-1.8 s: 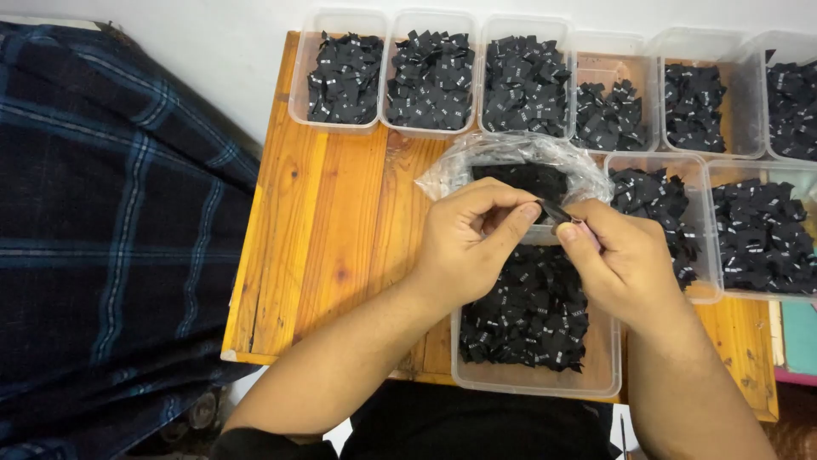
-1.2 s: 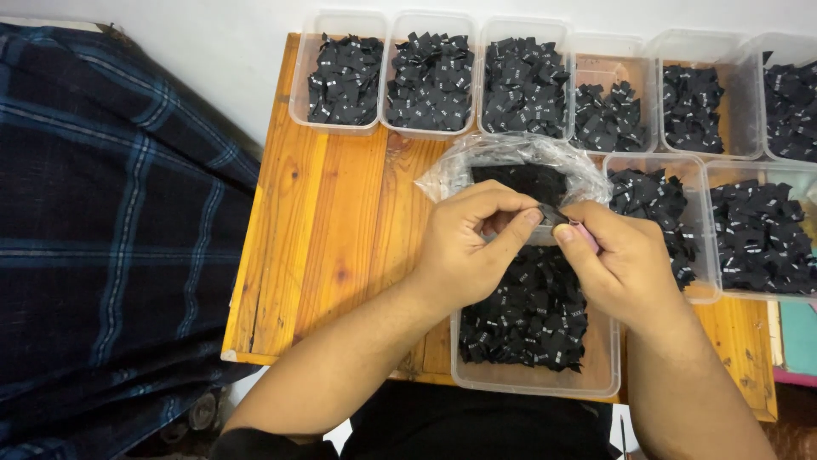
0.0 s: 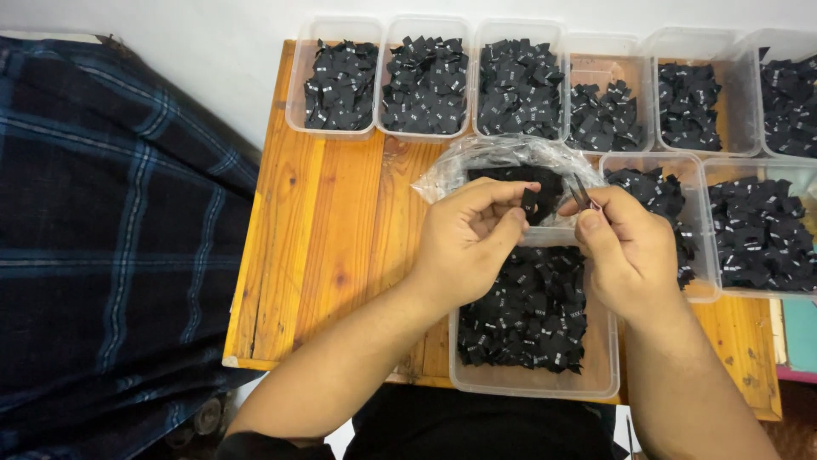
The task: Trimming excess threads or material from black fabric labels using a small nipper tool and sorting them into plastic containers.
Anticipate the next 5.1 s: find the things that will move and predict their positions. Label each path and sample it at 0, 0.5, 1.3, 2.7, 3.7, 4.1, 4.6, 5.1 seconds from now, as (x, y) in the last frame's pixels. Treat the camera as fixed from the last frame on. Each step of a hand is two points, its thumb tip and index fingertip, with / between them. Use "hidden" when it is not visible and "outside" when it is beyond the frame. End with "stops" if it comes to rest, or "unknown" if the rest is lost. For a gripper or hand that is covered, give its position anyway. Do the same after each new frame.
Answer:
pink thread nipper: (588, 203) (608, 207) (614, 204) (608, 203) (578, 221) stops
small black fabric label: (530, 202) (501, 154) hidden hidden hidden hidden hidden hidden
small black fabric label: hidden hidden hidden (549, 250) (541, 202) stops
left hand: (521, 210)/(538, 189) (497, 176)/(492, 144) (519, 255)/(532, 254) (547, 259)/(556, 241) (535, 208)/(544, 200) (532, 210)/(541, 197) (533, 213)/(539, 207) (535, 214)/(541, 206)
right hand: (589, 210)/(568, 214) (605, 213)/(580, 212) (613, 209)/(587, 207) (608, 207)/(583, 207) (577, 229)/(564, 213) (572, 226)/(560, 216) (569, 229)/(561, 220) (569, 229)/(556, 221)

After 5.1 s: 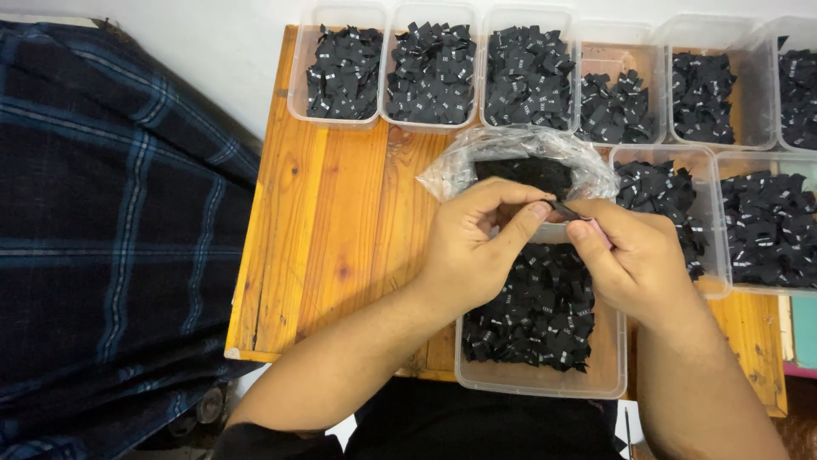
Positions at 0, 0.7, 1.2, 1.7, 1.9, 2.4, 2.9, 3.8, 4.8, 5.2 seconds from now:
pink thread nipper: (583, 220) (591, 213) (589, 213) (592, 212) (593, 212) (595, 218) (601, 217) (594, 214) (610, 221) (622, 238)
small black fabric label: (550, 203) (524, 193) (538, 201) (532, 190) (535, 187) hidden hidden hidden hidden hidden
left hand: (544, 208)/(551, 201) (520, 200)/(540, 176) (537, 209)/(527, 199) (521, 187)/(528, 174) (504, 180)/(525, 172) (504, 95)/(506, 75) (564, 189)/(569, 193) (545, 291)/(555, 292) (549, 236)/(559, 196) (554, 211)/(571, 211)
right hand: (577, 224)/(563, 215) (584, 221)/(568, 202) (584, 220)/(570, 203) (588, 219)/(574, 200) (589, 220)/(573, 200) (590, 223)/(573, 204) (595, 225)/(578, 202) (591, 215)/(573, 205) (574, 225)/(576, 213) (577, 232)/(576, 222)

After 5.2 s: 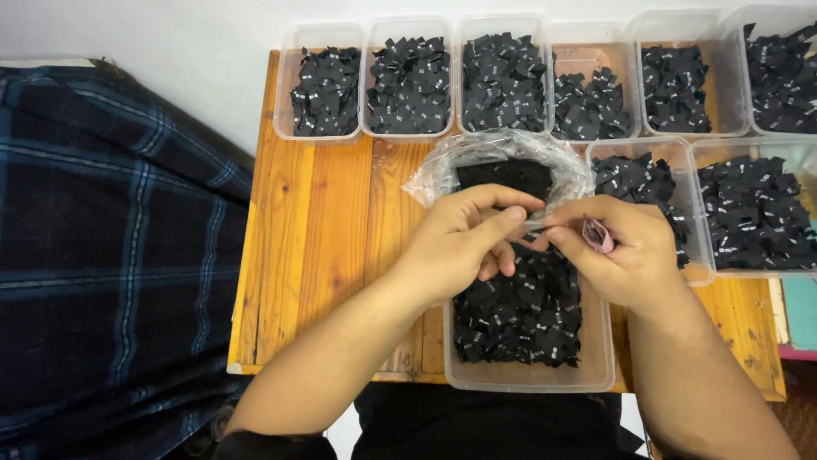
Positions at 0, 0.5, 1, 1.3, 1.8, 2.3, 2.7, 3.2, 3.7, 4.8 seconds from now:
pink thread nipper: (595, 233) (595, 230) (596, 232) (589, 233) (588, 233) (596, 228) (600, 227) (606, 221) (789, 175) (758, 242)
small black fabric label: (534, 220) (541, 232) (544, 231) (535, 230) (535, 232) (535, 229) (538, 224) (546, 218) (715, 159) hidden
left hand: (524, 211)/(542, 210) (528, 223)/(529, 193) (536, 231)/(539, 203) (544, 238)/(540, 202) (533, 239)/(537, 197) (545, 241)/(551, 218) (535, 232)/(538, 229) (500, 194)/(516, 198) (507, 283)/(512, 298) (535, 269)/(557, 258)
right hand: (552, 230)/(550, 220) (557, 231)/(553, 213) (549, 236)/(553, 230) (550, 234)/(550, 230) (546, 236)/(551, 231) (551, 229)/(555, 228) (553, 227)/(557, 227) (561, 221)/(563, 221) (732, 166)/(742, 167) (716, 229)/(719, 219)

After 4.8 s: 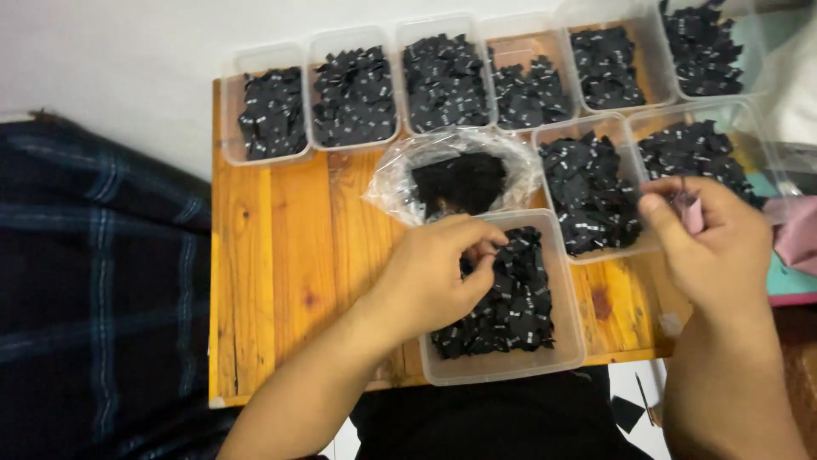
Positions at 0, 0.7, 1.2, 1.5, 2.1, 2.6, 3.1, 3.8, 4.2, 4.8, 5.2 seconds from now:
pink thread nipper: (688, 206) (527, 235) (550, 212) (532, 200) (513, 186) (517, 190) (523, 184) (483, 199) stops
small black fabric label: hidden (485, 227) (489, 223) (480, 210) (463, 198) (467, 201) (454, 196) (431, 186) stops
left hand: (486, 261)/(506, 248) (478, 238)/(473, 203) (473, 229)/(470, 220) (463, 220)/(458, 210) (449, 208)/(449, 203) (456, 212)/(459, 201) (453, 204)/(454, 195) (430, 186)/(429, 179) (433, 188)/(433, 183) stops
right hand: (650, 199)/(652, 189) (493, 248)/(496, 240) (512, 223)/(509, 221) (494, 213)/(494, 211) (473, 201)/(478, 202) (477, 204)/(481, 209) (485, 189)/(483, 191) (471, 198)/(462, 196) stops

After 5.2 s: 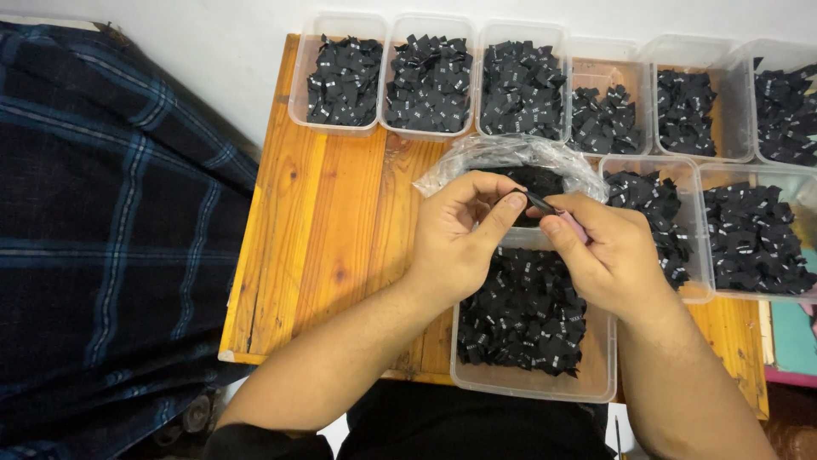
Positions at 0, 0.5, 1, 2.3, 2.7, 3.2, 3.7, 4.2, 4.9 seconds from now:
pink thread nipper: (562, 215) (573, 207) (581, 206) (695, 213) (666, 216) (621, 234) (609, 229) (617, 228) (614, 221)
left hand: (524, 192)/(524, 188) (524, 195)/(526, 188) (514, 189)/(517, 177) (516, 293)/(521, 307) (513, 280)/(563, 270) (547, 233)/(555, 194) (552, 222)/(570, 192) (552, 224)/(562, 197) (550, 229)/(557, 198)
right hand: (549, 212)/(538, 211) (562, 207)/(547, 203) (567, 208)/(568, 175) (669, 220)/(681, 245) (650, 224)/(645, 230) (571, 240)/(573, 216) (569, 232)/(567, 222) (571, 229)/(574, 225) (573, 225)/(575, 221)

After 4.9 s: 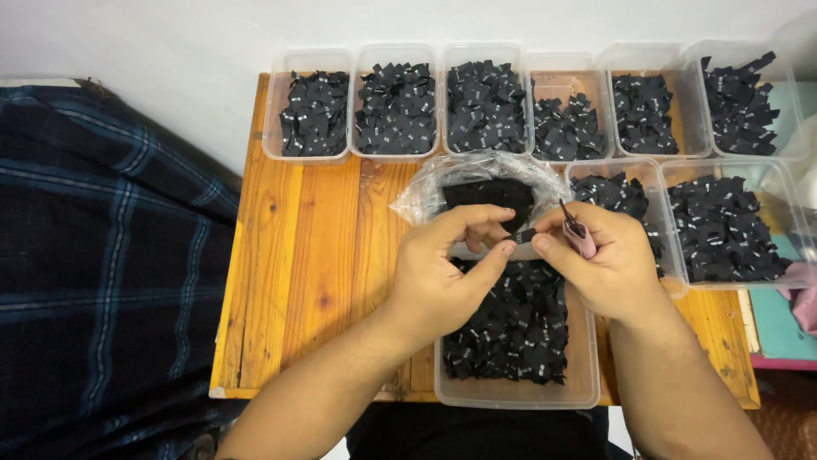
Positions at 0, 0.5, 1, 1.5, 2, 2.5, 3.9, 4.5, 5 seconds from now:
pink thread nipper: (574, 230) (566, 241) (553, 250) (579, 229) (578, 223) (576, 229) (576, 224) (569, 228) (540, 236)
small black fabric label: (523, 236) (522, 235) (518, 233) (532, 247) (527, 237) (525, 233) (529, 226) (521, 229) (485, 212)
left hand: (510, 245)/(512, 215) (517, 241)/(516, 221) (508, 229)/(516, 233) (494, 228)/(517, 188) (510, 236)/(510, 242) (510, 235)/(510, 239) (483, 237)/(513, 191) (512, 232)/(515, 221) (486, 212)/(487, 207)
right hand: (537, 238)/(538, 233) (526, 249)/(532, 246) (524, 264)/(531, 268) (544, 237)/(548, 249) (541, 232)/(540, 241) (536, 239)/(539, 243) (540, 230)/(541, 230) (531, 229)/(529, 224) (532, 236)/(518, 233)

